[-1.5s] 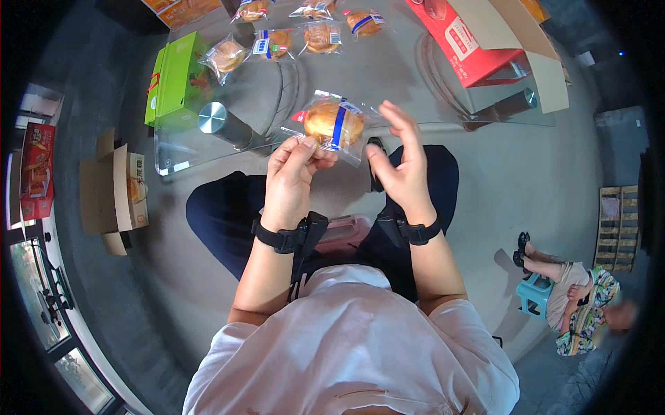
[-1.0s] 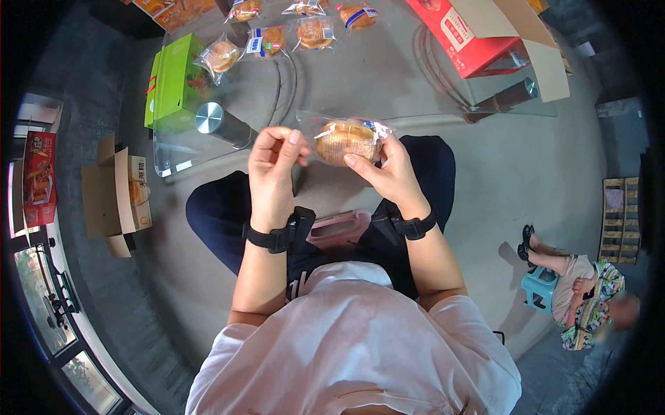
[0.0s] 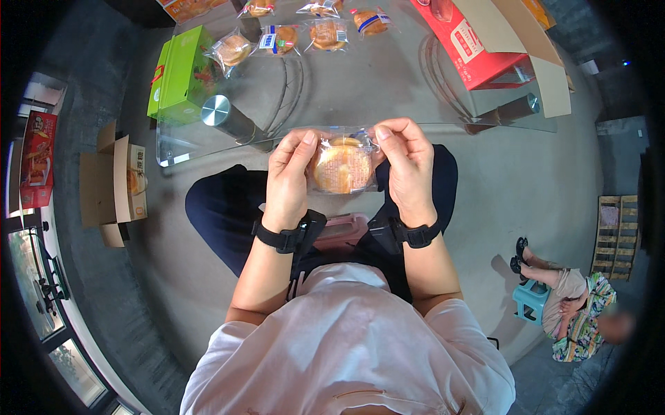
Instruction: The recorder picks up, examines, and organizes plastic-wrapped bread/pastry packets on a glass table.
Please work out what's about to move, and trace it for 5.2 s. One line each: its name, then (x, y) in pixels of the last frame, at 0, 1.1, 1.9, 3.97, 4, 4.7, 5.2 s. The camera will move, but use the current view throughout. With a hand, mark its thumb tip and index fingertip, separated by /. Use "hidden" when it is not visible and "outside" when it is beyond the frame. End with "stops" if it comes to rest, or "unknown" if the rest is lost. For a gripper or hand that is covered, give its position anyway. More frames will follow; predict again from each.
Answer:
round bread in clear blue-striped wrapper: (341, 164) (329, 149) (338, 135) (322, 114) (322, 115) (360, 134) (352, 150)
left hand: (311, 136)/(324, 138) (287, 123)/(303, 120) (307, 129)/(314, 117) (295, 125)/(301, 110) (297, 125)/(302, 110) (294, 124)/(297, 111) (312, 116)/(325, 116)
right hand: (379, 132)/(376, 130) (412, 103)/(400, 98) (362, 122)/(348, 119) (381, 128)/(381, 88) (371, 138)/(370, 90) (380, 128)/(376, 117) (376, 136)/(370, 124)

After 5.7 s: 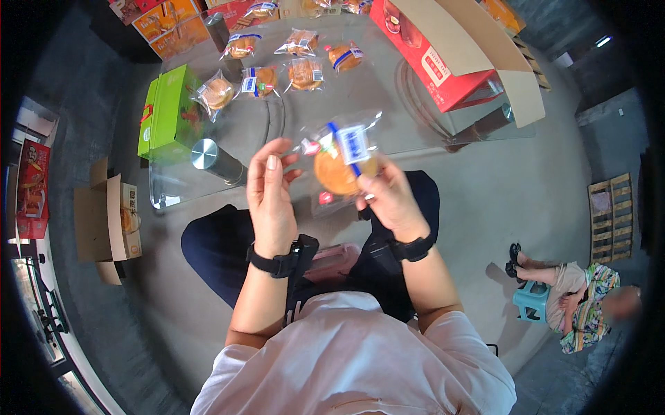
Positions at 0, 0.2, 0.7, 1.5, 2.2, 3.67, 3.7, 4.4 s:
round bread in clear blue-striped wrapper: (343, 161) (444, 54) hidden hidden hidden hidden hidden hidden
round bread in clear blue-striped wrapper: (304, 74) (304, 74) (304, 74) (304, 74) (304, 74) (307, 83) (309, 82) (291, 71)
left hand: (271, 158)/(279, 142) (257, 168)/(243, 104) (218, 347)/(84, 14) (292, 133)/(285, 119) (297, 107)/(291, 92) (296, 67)/(297, 65) (301, 67)/(299, 65) (279, 68)/(273, 67)
right hand: (361, 178)/(353, 155) (472, 68)/(453, 55) (419, 116)/(406, 109) (413, 71)/(382, 60) (313, 99)/(318, 70) (308, 72)/(316, 66) (312, 69)/(319, 65) (328, 60)/(323, 61)

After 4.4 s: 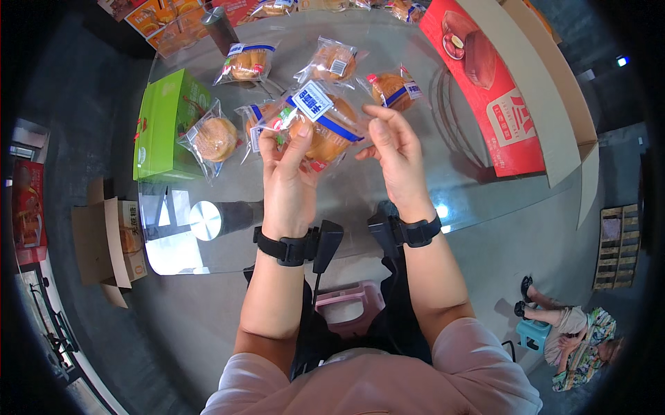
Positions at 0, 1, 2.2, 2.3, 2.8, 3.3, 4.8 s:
round bread in clear blue-striped wrapper: (320, 127) (344, 106) (318, 117) (307, 124) (331, 132) (331, 132) (343, 139)
left hand: (302, 127)/(292, 115) (338, 149)/(309, 113) (332, 155)/(315, 108) (313, 144)/(307, 110) (321, 154)/(319, 118) (322, 167)/(302, 106) (345, 170)/(317, 119)
right hand: (380, 117)/(368, 108) (399, 119)/(399, 106) (333, 166)/(359, 116) (331, 189)/(348, 136) (356, 151)/(356, 117) (350, 159)/(361, 117) (356, 163)/(365, 109)

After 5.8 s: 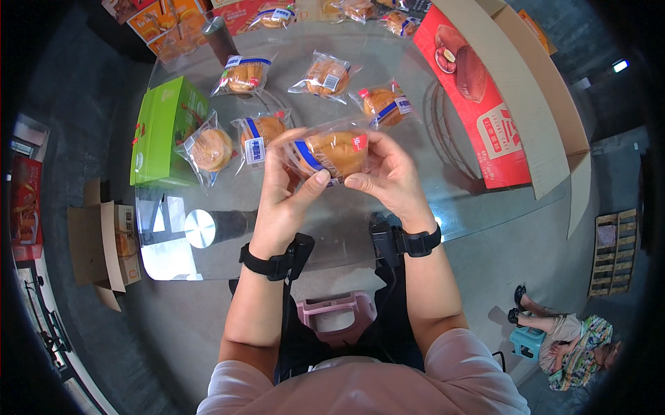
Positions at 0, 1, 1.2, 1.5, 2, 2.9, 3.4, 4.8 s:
round bread in clear blue-striped wrapper: (331, 154) (327, 149) (317, 155) (312, 152) (319, 154) (340, 155) (332, 177) (348, 162)
left hand: (329, 173)/(305, 133) (319, 169)/(287, 126) (288, 154)/(301, 131) (276, 147)/(302, 134) (282, 151)/(308, 139) (313, 160)/(278, 121) (292, 153)/(294, 151) (246, 148)/(266, 141)
right hand: (344, 182)/(354, 133) (340, 177)/(367, 121) (331, 189)/(355, 127) (341, 187)/(376, 123) (333, 184)/(352, 131) (371, 147)/(371, 134) (357, 162)/(360, 138) (373, 183)/(369, 141)

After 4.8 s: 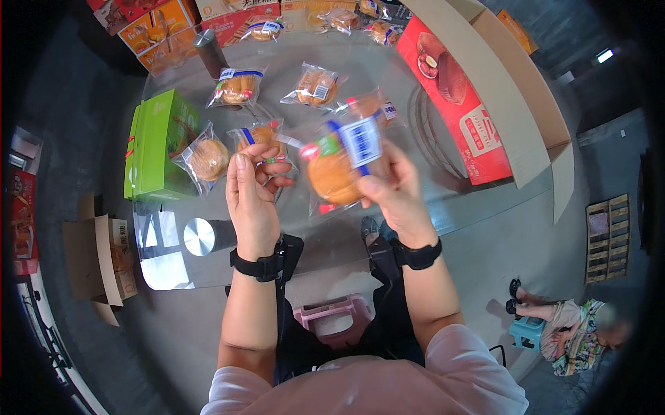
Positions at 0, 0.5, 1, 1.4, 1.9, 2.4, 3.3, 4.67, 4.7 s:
round bread in clear blue-striped wrapper: (341, 164) (537, 68) hidden hidden hidden hidden hidden hidden hidden
round bread in clear blue-striped wrapper: (371, 109) (371, 109) (366, 109) (362, 131) (325, 194) (320, 175) (328, 174) stops
left hand: (246, 155)/(263, 148) (246, 153)/(253, 148) (261, 154)/(266, 149) (289, 160)/(284, 145) (326, 196)/(321, 156) (297, 157)/(293, 154) (323, 176)/(304, 147) (323, 183)/(308, 150) (323, 183)/(308, 150)
right hand: (365, 181)/(359, 143) (535, 95)/(513, 66) (352, 131)/(374, 92) (353, 149)/(366, 111) (340, 192)/(318, 165) (335, 169)/(336, 144) (359, 139)/(353, 129) (330, 188)/(333, 146) (332, 187)/(333, 146)

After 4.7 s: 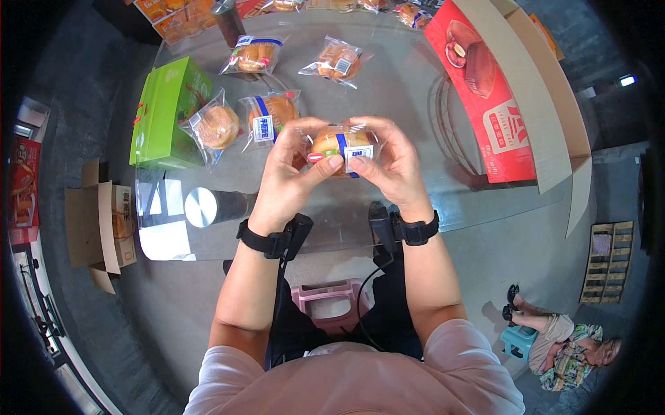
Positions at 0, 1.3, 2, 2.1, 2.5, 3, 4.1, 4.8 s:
round bread in clear blue-striped wrapper: (342, 149) (340, 146) (353, 124) (352, 122) (331, 134) (343, 120) (336, 129) (345, 159)
left hand: (339, 162)/(326, 125) (311, 135)/(301, 119) (316, 141)/(308, 121) (316, 141)/(305, 114) (305, 134)/(294, 104) (331, 152)/(294, 97) (332, 155)/(297, 104) (319, 140)/(317, 130)
right hand: (347, 167)/(353, 124) (376, 131)/(379, 103) (358, 143)/(376, 104) (358, 146)/(375, 105) (340, 165)/(348, 122) (359, 149)/(364, 111) (354, 154)/(371, 113) (366, 141)/(364, 126)

